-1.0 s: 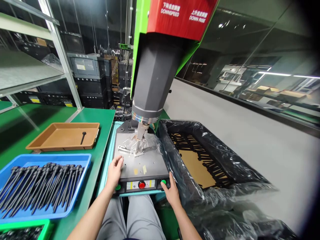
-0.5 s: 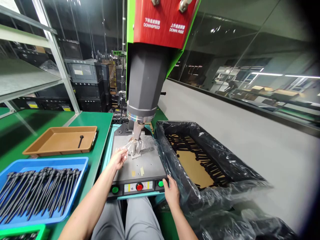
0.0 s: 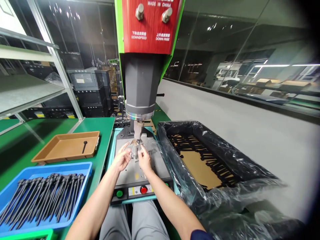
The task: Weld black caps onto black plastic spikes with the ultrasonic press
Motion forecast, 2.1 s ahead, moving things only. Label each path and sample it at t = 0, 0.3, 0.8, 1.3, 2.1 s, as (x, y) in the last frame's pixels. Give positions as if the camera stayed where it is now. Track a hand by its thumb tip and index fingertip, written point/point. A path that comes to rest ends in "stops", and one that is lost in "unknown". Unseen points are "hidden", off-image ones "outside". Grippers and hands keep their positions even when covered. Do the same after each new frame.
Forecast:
clear plastic film: (133, 145) (130, 145) (131, 147) (137, 151) (137, 151)
black plastic spike: (139, 147) (139, 143) (142, 145) (145, 174) (129, 178)
left hand: (131, 150)/(128, 142) (132, 148)/(127, 140) (133, 151)/(127, 141) (130, 163)/(126, 159) (130, 192)/(132, 191)
right hand: (140, 152)/(140, 146) (138, 143)/(138, 139) (141, 146)/(142, 144) (144, 167)/(144, 161) (126, 182)/(128, 179)

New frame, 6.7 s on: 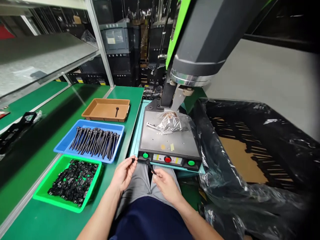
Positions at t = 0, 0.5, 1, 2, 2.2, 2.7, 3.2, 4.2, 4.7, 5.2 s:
clear plastic film: (170, 123) (170, 123) (170, 123) (170, 123) (168, 122) (165, 117) (165, 116) (164, 116) (166, 117) (165, 118)
black plastic spike: (151, 169) (150, 167) (154, 167) (176, 154) (172, 145) (173, 122) (174, 116) (170, 119) stops
small black cap: (134, 159) (146, 159) (150, 159) (173, 141) (170, 133) (173, 119) (174, 113) (172, 114) hidden hidden
left hand: (132, 160)/(133, 157) (145, 159)/(144, 155) (151, 162)/(150, 155) (161, 129)/(159, 130) (164, 126)/(162, 126) (165, 119)/(159, 113) (167, 117)/(159, 110) (164, 117)/(157, 111) (160, 119)/(154, 112) (160, 119)/(154, 113)
right hand: (153, 175)/(152, 174) (152, 173)/(151, 174) (157, 172)/(154, 173) (174, 140)/(172, 140) (171, 131)/(168, 131) (173, 122)/(173, 117) (172, 114)/(173, 111) (171, 116)/(173, 111) (185, 118)/(179, 118) (183, 115)/(178, 116)

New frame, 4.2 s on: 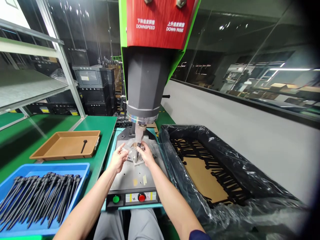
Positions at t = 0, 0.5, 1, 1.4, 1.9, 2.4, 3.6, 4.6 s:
clear plastic film: (131, 147) (135, 147) (135, 149) (135, 149) (135, 148) (135, 149) (136, 148) (139, 148)
left hand: (129, 151)/(125, 143) (128, 151)/(123, 144) (127, 151)/(123, 145) (127, 151)/(123, 145) (127, 152)/(123, 147) (127, 153)/(123, 148) (126, 153)/(123, 149) (114, 195)/(109, 184)
right hand: (137, 148)/(140, 141) (150, 148)/(146, 147) (149, 145)/(145, 145) (149, 145)/(146, 146) (150, 146)/(145, 148) (149, 147)/(146, 150) (151, 146)/(147, 150) (168, 194)/(173, 186)

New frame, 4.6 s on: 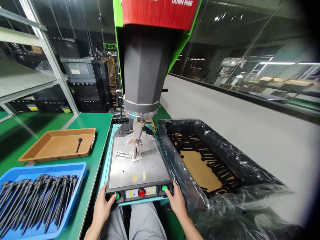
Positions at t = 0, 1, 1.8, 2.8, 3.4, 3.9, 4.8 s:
clear plastic film: (138, 144) (138, 144) (137, 148) (129, 149) (135, 153) stops
black plastic spike: (136, 150) (136, 150) (136, 150) (136, 149) (145, 176) (139, 185) (117, 194)
small black cap: hidden hidden hidden hidden (149, 162) (142, 170) (116, 183)
left hand: (114, 193)/(108, 182) (113, 188)/(106, 180) (130, 153)/(127, 150) (130, 150)/(125, 142) (131, 162)/(127, 157) (128, 173)/(124, 169) (121, 215)/(119, 221)
right hand: (167, 187)/(172, 179) (167, 189)/(172, 180) (154, 173)/(153, 168) (139, 141)/(139, 139) (149, 163)/(149, 158) (141, 170)/(141, 166) (115, 200)/(116, 200)

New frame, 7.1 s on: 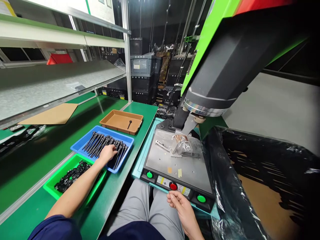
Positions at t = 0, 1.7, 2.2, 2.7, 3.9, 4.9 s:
black plastic spike: hidden hidden hidden (200, 201) (174, 180) (184, 184)
small black cap: hidden hidden hidden (127, 157) (168, 171) (182, 179)

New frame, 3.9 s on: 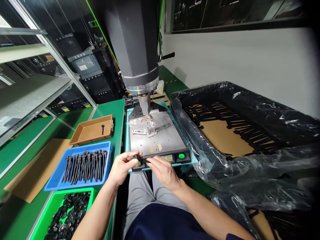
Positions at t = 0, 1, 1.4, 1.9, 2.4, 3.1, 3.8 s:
clear plastic film: (145, 125) (145, 125) (145, 125) (147, 126) (153, 122) hidden hidden
black plastic spike: (146, 161) (160, 158) (164, 148) (167, 132) (182, 106) (209, 126) (161, 146)
small black cap: (139, 157) (157, 155) (162, 136) hidden hidden hidden (157, 136)
left hand: (138, 161)/(138, 153) (158, 158)/(159, 150) (141, 136)/(144, 139) (145, 137)/(143, 132) (157, 139)/(147, 127) (171, 141)/(161, 129) (156, 134)/(148, 123)
right hand: (150, 164)/(145, 161) (160, 155)/(155, 157) (163, 133)/(162, 138) (168, 120)/(166, 121) (175, 98)/(178, 95) (199, 112)/(202, 115) (156, 141)/(157, 139)

